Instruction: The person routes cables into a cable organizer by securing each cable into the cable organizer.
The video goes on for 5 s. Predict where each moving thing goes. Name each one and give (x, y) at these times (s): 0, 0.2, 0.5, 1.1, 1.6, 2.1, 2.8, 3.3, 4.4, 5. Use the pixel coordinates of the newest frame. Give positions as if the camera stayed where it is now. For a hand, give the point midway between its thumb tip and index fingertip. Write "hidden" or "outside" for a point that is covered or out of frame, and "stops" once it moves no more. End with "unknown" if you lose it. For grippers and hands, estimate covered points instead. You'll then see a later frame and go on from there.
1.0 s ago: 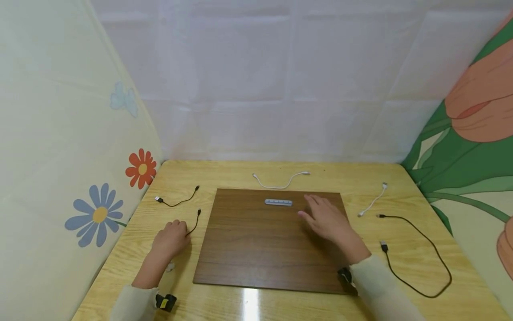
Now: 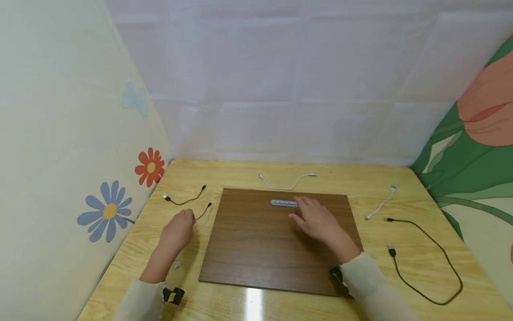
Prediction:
short black USB cable: (196, 219) (199, 214) (202, 209) (209, 202) (226, 199) (234, 205) (242, 208) (250, 208) (270, 219) (273, 219)
left hand: (192, 225) (195, 219) (199, 211) (207, 201) (225, 196) (233, 200) (232, 200) (242, 214) (264, 237) (268, 241)
right hand: (295, 207) (291, 208) (286, 209) (279, 211) (260, 214) (248, 214) (254, 202) (264, 193) (275, 196) (277, 199)

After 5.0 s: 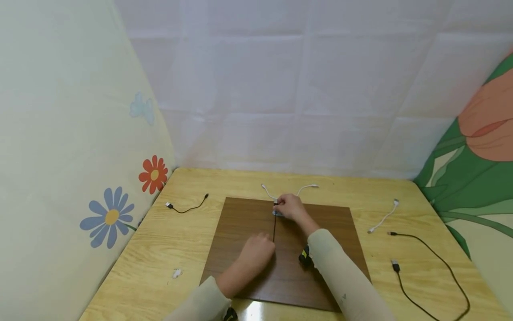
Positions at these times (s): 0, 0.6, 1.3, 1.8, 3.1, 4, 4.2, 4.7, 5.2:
left hand: (269, 252) (273, 254) (274, 256) (274, 256) (269, 255) (272, 248) (270, 251) (246, 232) (204, 217)
right hand: (278, 209) (279, 210) (280, 210) (281, 210) (279, 210) (281, 209) (281, 209) (283, 211) (289, 218)

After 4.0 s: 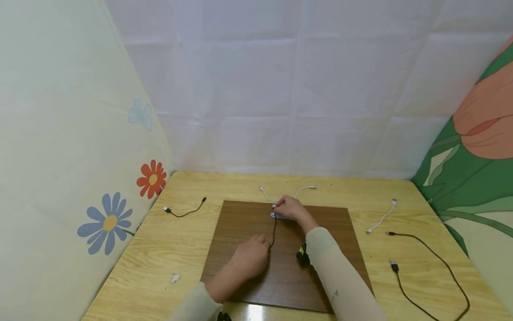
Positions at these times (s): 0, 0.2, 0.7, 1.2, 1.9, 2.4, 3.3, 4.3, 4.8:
short black USB cable: (188, 213) (188, 213) (188, 213) (188, 213) (187, 213) (188, 212) (183, 216) (186, 218) (184, 202)
left hand: (269, 250) (268, 254) (244, 234) (202, 220) (173, 221) (172, 222) (170, 222) (172, 212) (184, 189)
right hand: (278, 211) (279, 211) (280, 213) (287, 220) (312, 235) unknown

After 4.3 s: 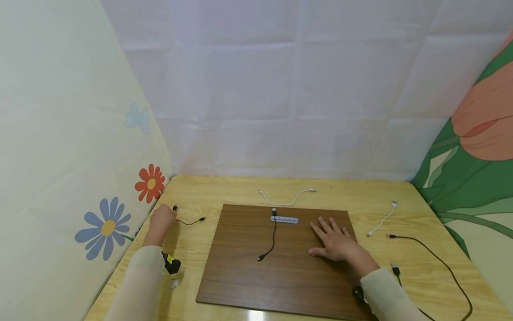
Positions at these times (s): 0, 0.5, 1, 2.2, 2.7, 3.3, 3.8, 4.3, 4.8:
short black USB cable: (186, 223) (184, 207) (190, 202) (237, 207) (250, 207) (265, 210) (271, 218) (273, 220) (276, 229)
left hand: (171, 217) (183, 193) (198, 191) (238, 205) (252, 209) (266, 214) (272, 223) (272, 234) (273, 245)

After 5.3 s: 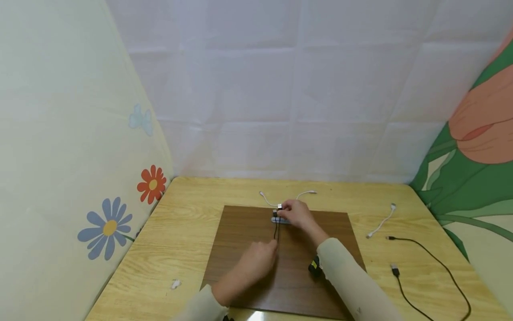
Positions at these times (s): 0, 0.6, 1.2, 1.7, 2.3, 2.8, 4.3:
left hand: (276, 255) (274, 260) (278, 265) (278, 268) (280, 270) (277, 271) (249, 261)

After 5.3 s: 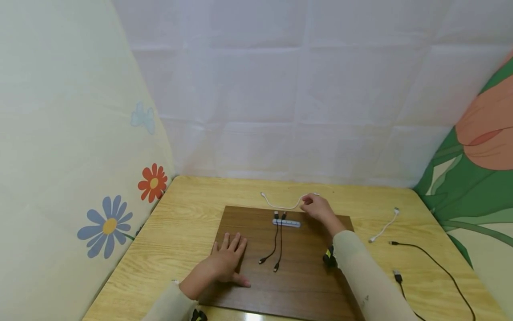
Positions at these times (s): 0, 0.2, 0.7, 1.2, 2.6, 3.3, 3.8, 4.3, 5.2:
white USB cable: (291, 209) (291, 209) (289, 208) (290, 208) (287, 209) (278, 196) (276, 188) (270, 181) (269, 208)
right hand: (306, 205) (308, 204) (316, 201) (318, 197) (314, 199) (299, 175) (294, 158) (294, 159) (289, 172)

